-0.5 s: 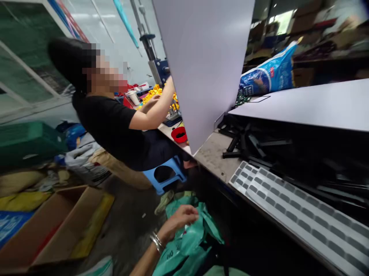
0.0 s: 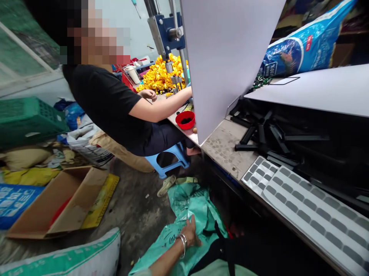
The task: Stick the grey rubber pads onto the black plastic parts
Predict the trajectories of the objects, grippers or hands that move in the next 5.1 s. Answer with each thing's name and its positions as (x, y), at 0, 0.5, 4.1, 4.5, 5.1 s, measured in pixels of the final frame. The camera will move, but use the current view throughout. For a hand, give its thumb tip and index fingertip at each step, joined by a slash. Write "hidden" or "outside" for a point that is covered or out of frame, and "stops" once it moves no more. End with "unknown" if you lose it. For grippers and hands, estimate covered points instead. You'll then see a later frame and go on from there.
green plastic sack: (183, 226) (190, 225) (252, 195) stops
white sheet of grey rubber pads: (323, 219) (323, 219) (349, 245) (357, 244) outside
left hand: (200, 235)/(197, 219) (195, 200)/(193, 203) (268, 185)/(273, 174) (287, 190)/(290, 180) outside

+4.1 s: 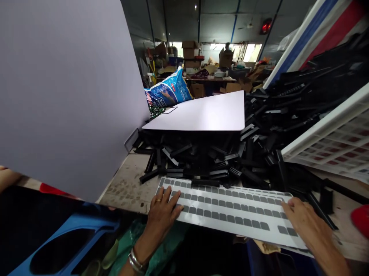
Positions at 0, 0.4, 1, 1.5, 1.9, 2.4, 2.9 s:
tape-wrapped blade tool: hidden (321, 225) (311, 230) (315, 231) (300, 228) (297, 225) (285, 222)
left hand: (178, 204)/(179, 191) (185, 201)/(186, 191) (237, 229)/(230, 196) (288, 234)/(289, 215) (283, 230)/(285, 211) (288, 231)/(286, 213) (287, 234)/(284, 213)
right hand: (286, 201)/(288, 205) (322, 231)/(314, 220) (312, 231)/(303, 229) (320, 232)/(307, 233) (302, 227)/(299, 232) (298, 223)/(300, 233) (289, 220)/(289, 228)

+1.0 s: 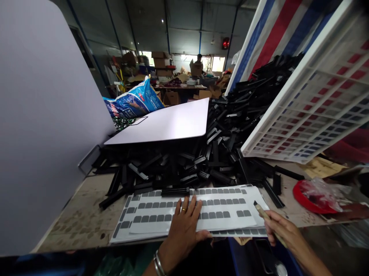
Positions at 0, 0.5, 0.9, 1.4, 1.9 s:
tape-wrapped blade tool: (264, 215) (267, 215) (258, 216) (256, 214) (248, 213)
left hand: (208, 233)/(200, 201) (247, 224)/(247, 206) (245, 222)/(246, 204) (248, 222)/(247, 205) (248, 225)/(246, 205)
right hand: (264, 216)/(260, 216) (269, 215)/(263, 218) (258, 214)/(257, 219) (256, 211)/(259, 220) (250, 211)/(251, 218)

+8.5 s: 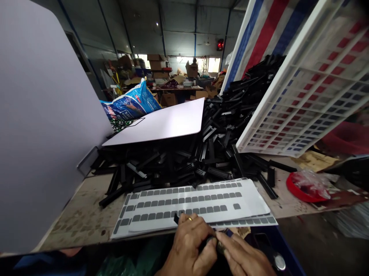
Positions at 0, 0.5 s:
long black plastic part: (199, 238) (193, 205)
left hand: (209, 237)/(214, 243) (223, 224)/(228, 220)

